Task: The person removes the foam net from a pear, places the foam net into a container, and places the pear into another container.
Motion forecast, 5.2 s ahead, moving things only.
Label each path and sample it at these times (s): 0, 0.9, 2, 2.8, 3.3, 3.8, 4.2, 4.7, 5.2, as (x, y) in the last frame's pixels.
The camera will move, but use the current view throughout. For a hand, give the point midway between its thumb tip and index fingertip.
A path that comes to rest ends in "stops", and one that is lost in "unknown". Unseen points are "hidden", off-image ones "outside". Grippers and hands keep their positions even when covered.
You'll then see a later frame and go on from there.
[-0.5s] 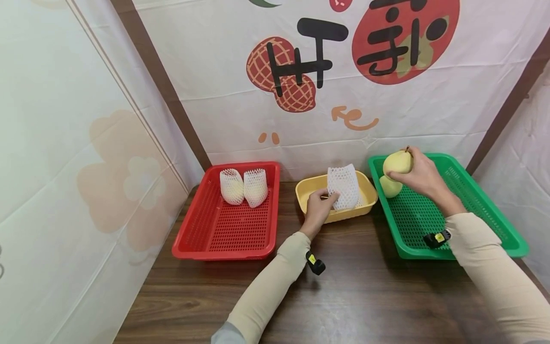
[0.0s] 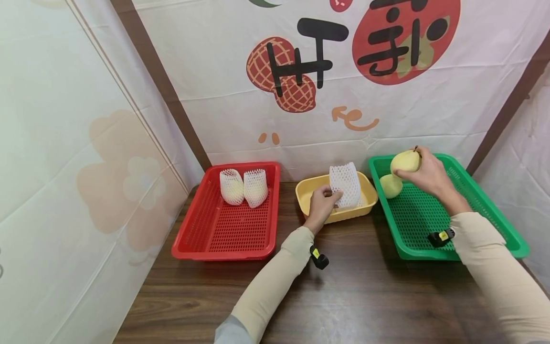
yellow pear: (406, 163) (413, 169) (414, 176) (414, 180) (414, 183) (414, 187) stops
left hand: (330, 191) (335, 189) (328, 187) (337, 192) (347, 200) (348, 203) (348, 204) (348, 203) (345, 200)
right hand: (393, 159) (401, 164) (404, 171) (404, 176) (404, 178) (404, 183) (404, 184) (405, 184) (403, 180)

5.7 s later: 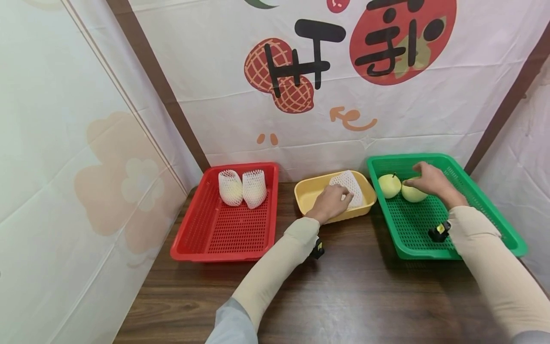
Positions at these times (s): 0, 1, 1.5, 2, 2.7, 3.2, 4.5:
left hand: (340, 195) (330, 187) (321, 185) (314, 182) (299, 178) (290, 176) (268, 173)
right hand: (399, 174) (384, 171) (377, 170) (364, 174) (343, 177) (322, 183) (285, 192)

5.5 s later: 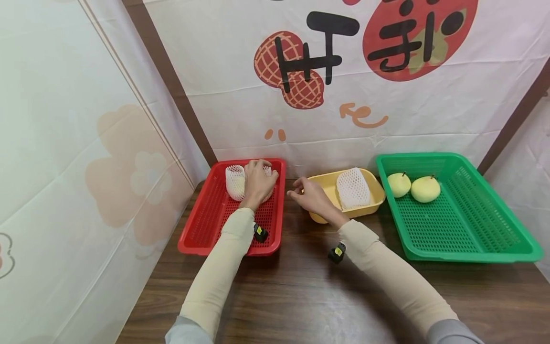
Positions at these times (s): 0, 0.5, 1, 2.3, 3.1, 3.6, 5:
left hand: (262, 168) (256, 168) (253, 170) (254, 182) (255, 185) (256, 184) (260, 178)
right hand: (280, 189) (276, 188) (273, 189) (269, 192) stops

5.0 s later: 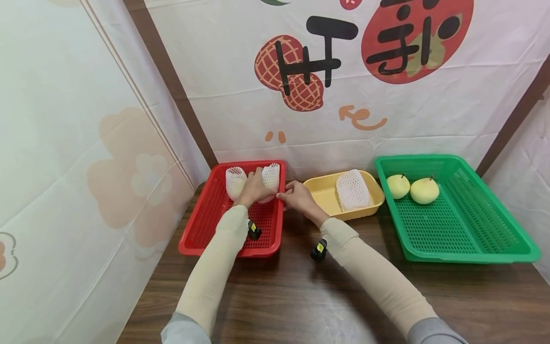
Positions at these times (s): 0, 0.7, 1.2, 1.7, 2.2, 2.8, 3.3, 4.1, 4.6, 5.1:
yellow pear: (269, 183) (271, 178) (277, 172) (284, 173) (288, 174) (294, 180) (301, 184) (317, 198) (323, 211) (327, 219)
white foam net: (271, 179) (273, 173) (278, 169) (285, 169) (289, 170) (296, 175) (302, 179) (319, 194) (325, 207) (328, 216)
left hand: (260, 180) (261, 173) (268, 171) (274, 172) (277, 174) (285, 179) (291, 182) (307, 197) (314, 209) (317, 219)
right hand: (270, 192) (274, 183) (277, 177) (281, 177) (288, 178) (295, 182) (302, 186) (320, 200) (325, 213) (330, 223)

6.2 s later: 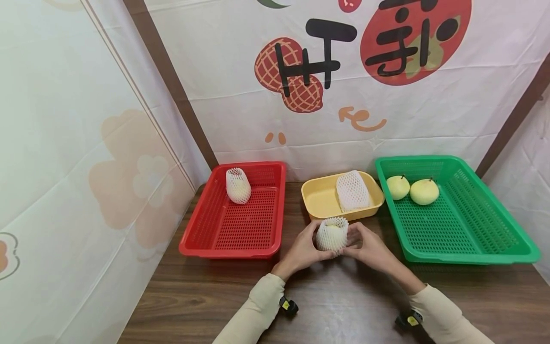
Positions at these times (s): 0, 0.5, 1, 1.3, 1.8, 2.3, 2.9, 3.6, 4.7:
right hand: (333, 241) (334, 244) (334, 244) (334, 238) (330, 224) (327, 227) (325, 237) stops

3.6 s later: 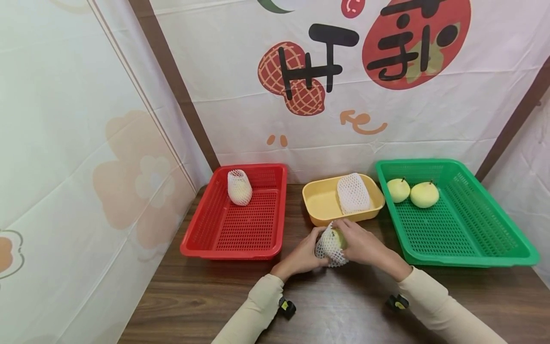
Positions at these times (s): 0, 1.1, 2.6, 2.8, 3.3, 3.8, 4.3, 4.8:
yellow pear: (335, 243) (336, 241) (339, 230) (339, 227) (340, 220) (344, 212) (351, 201) (359, 194)
white foam net: (330, 247) (330, 246) (330, 240) (330, 239) (331, 237) (332, 234) (332, 228) (333, 222)
left hand: (317, 244) (317, 243) (315, 238) (315, 236) (315, 234) (314, 232) (312, 230) (313, 227)
right hand: (327, 239) (326, 239) (324, 229) (324, 226) (325, 219) (329, 211) (336, 199) (344, 191)

